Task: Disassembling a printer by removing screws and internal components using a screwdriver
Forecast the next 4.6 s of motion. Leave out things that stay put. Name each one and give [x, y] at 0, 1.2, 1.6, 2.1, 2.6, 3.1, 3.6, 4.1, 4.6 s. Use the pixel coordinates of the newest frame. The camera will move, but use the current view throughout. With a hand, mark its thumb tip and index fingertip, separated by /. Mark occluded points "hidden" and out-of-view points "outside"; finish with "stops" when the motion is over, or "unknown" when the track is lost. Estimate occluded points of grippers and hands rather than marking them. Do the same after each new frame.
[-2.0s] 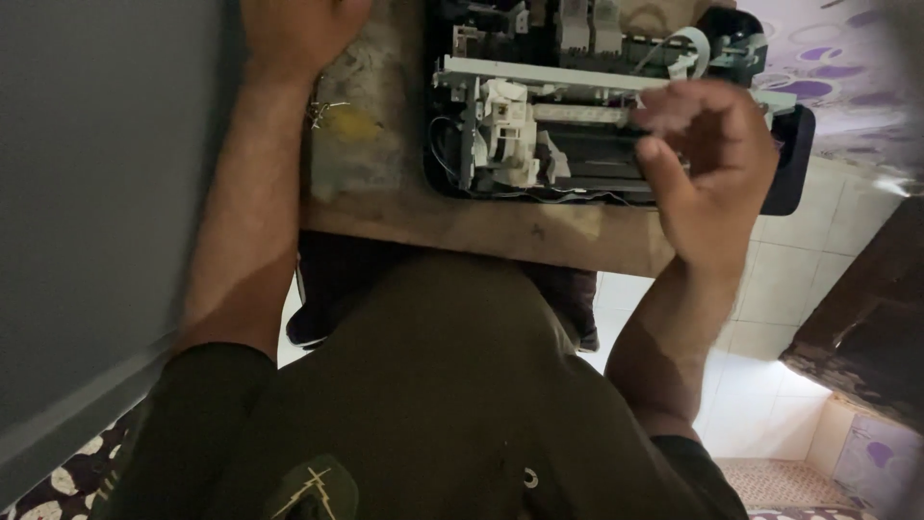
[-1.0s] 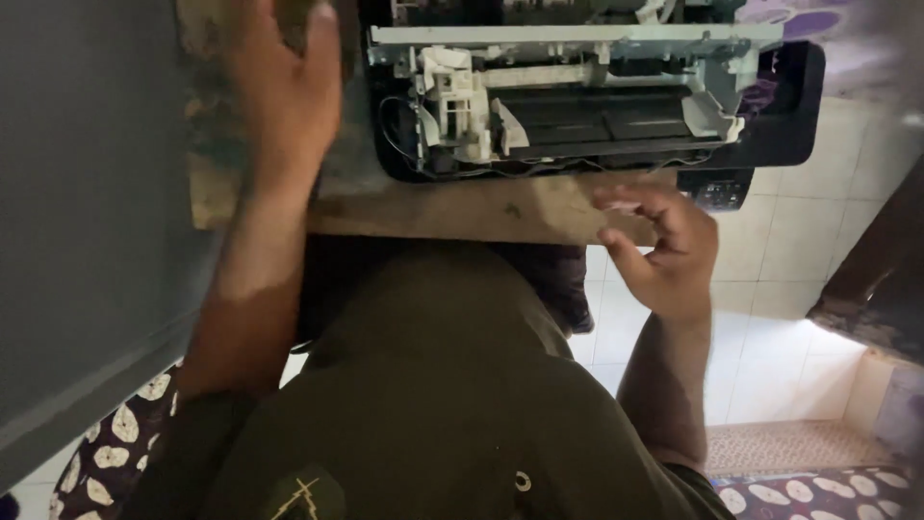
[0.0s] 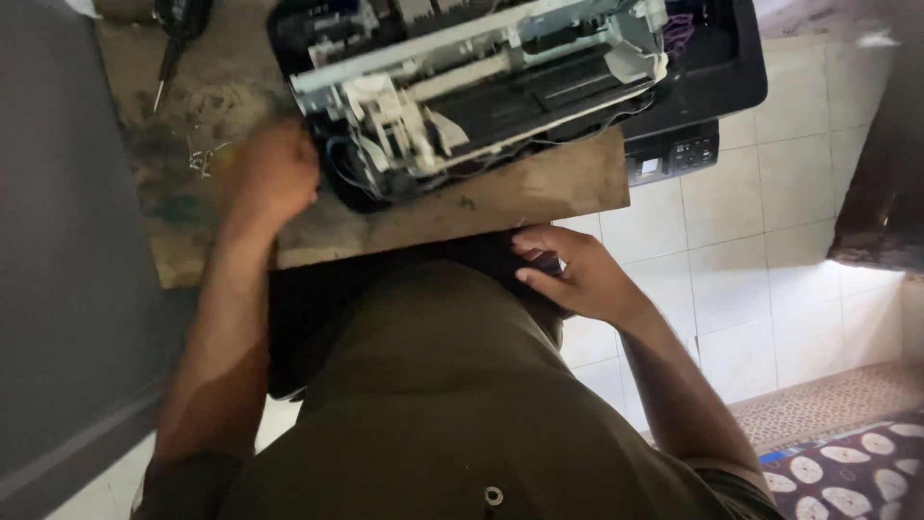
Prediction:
open printer chassis: [498, 61] [505, 83] [512, 67] [499, 62] [494, 60] [482, 52] [490, 40] stops
small thin metal spring: hidden hidden [210, 155] [210, 155] [230, 188] [231, 177] [360, 95] [516, 64] hidden
left hand: [303, 148]/[312, 162] [284, 101]/[273, 60] [193, 181]/[184, 162] [258, 201]/[242, 203] [250, 202]/[250, 206] [240, 201]/[248, 209] [381, 176]/[377, 195] [490, 148]/[491, 180] [327, 134]/[300, 112]
right hand: [522, 273]/[517, 242] [686, 72]/[679, 67] [706, 70]/[670, 58] [684, 71]/[662, 46] [678, 92]/[679, 61] [677, 87]/[677, 61] [755, 76]/[745, 103] [510, 170]/[507, 164] outside

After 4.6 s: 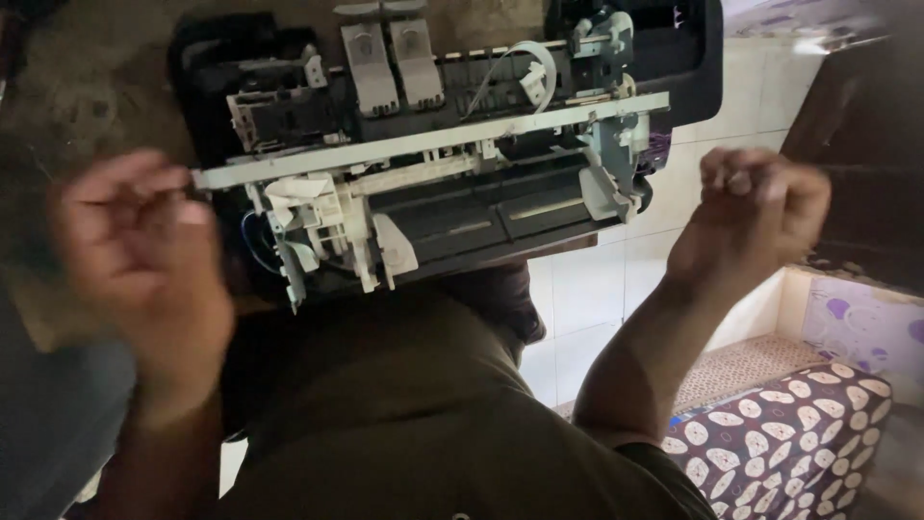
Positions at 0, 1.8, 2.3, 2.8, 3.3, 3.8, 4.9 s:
open printer chassis: [433, 144] [418, 217] [426, 219] [429, 169] [433, 143] stops
small thin metal spring: hidden hidden [719, 99] [698, 133] [391, 307] hidden hidden
left hand: [191, 203]/[153, 170] [125, 139]/[126, 161] [139, 139]/[140, 158] [167, 93]/[159, 60] [418, 301]/[403, 254] outside [76, 217]/[75, 189]
right hand: [760, 174]/[752, 184] [795, 109]/[791, 114] [752, 104]/[759, 103] [721, 151]/[729, 146] [441, 293]/[443, 282] [495, 246]/[495, 203] [574, 80]/[559, 57]

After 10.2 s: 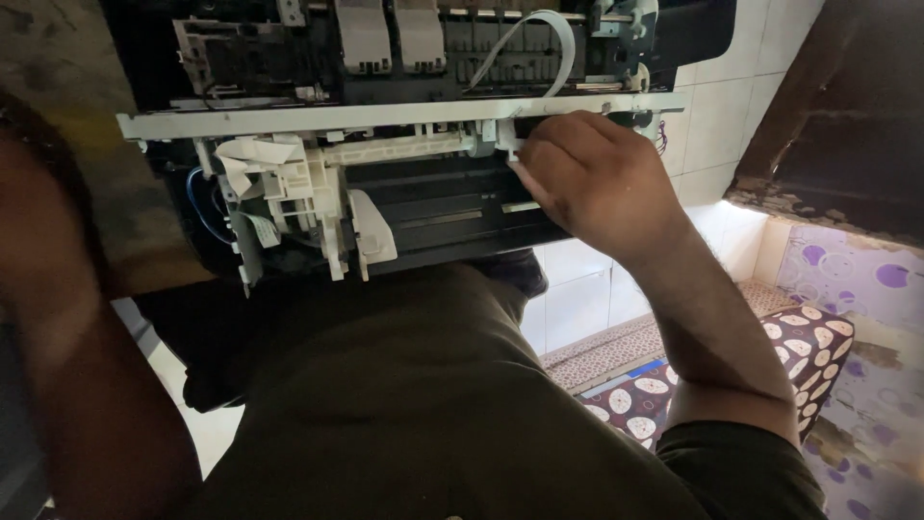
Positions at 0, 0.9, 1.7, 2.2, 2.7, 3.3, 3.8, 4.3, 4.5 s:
left hand: [29, 110]/[16, 144] [49, 79]/[24, 101] [41, 53]/[13, 55] [420, 277]/[401, 207] [486, 274]/[424, 149] [456, 247]/[431, 137] [441, 192]/[435, 148] [436, 191]/[438, 152] [441, 183]/[440, 173]
right hand: [503, 154]/[519, 156] [531, 138]/[542, 167] [512, 127]/[541, 142] [517, 135]/[541, 154] [509, 138]/[518, 133] [515, 128]/[536, 144] [511, 140]/[532, 156] [510, 142]/[533, 161] [508, 142]/[537, 163]

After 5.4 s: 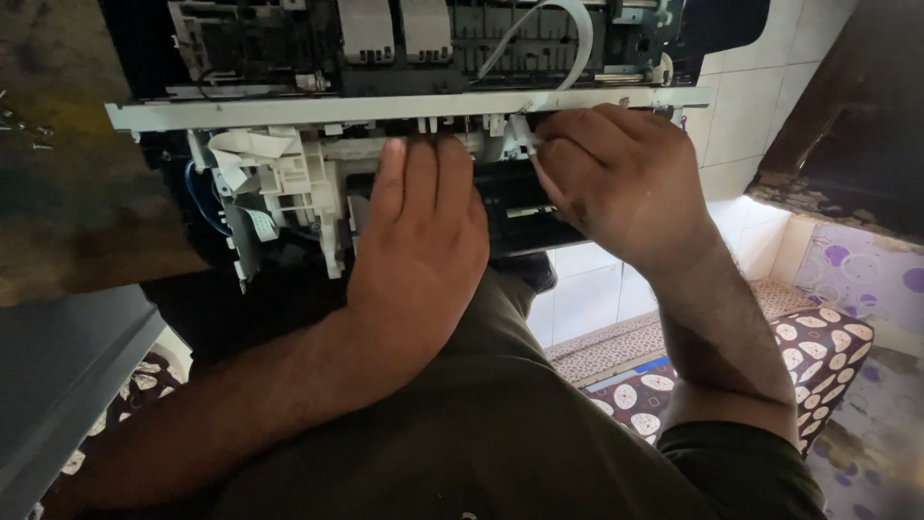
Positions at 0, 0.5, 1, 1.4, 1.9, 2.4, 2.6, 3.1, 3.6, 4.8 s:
left hand: [447, 178]/[453, 194] [448, 179]/[449, 178] [444, 173]/[448, 194] [444, 176]/[450, 194] [445, 180]/[449, 188] [446, 180]/[450, 183] [451, 181]/[449, 182] [447, 183]/[449, 171] stops
right hand: [525, 142]/[550, 163] [525, 147]/[544, 159] [513, 131]/[539, 139] [520, 124]/[546, 137] [527, 120]/[560, 141] [528, 118]/[582, 136] [530, 110]/[581, 138] [526, 114]/[579, 134] [522, 126]/[570, 106] [532, 124]/[567, 97]

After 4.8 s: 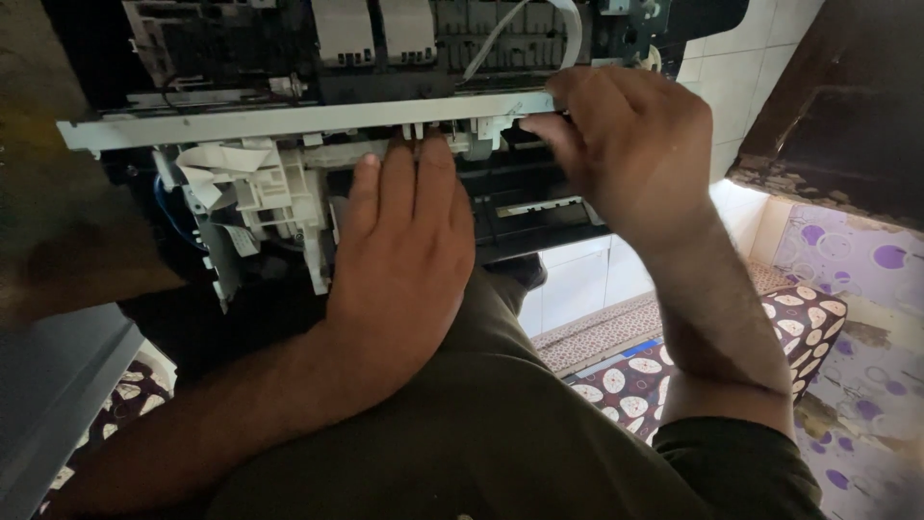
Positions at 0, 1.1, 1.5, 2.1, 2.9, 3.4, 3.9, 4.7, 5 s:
left hand: [442, 197]/[443, 175] [439, 190]/[443, 175] [440, 190]/[444, 181] [438, 187]/[442, 190] [438, 202]/[445, 207] [442, 219]/[440, 215] [438, 203]/[441, 207] [438, 198]/[440, 201] [441, 185]/[442, 197]
right hand: [523, 128]/[557, 98] [520, 120]/[565, 109] [522, 126]/[556, 100] [515, 118]/[542, 139] [513, 143]/[560, 148] [510, 160]/[523, 134] [522, 168]/[519, 139] [529, 169]/[519, 132] [537, 171]/[517, 129]

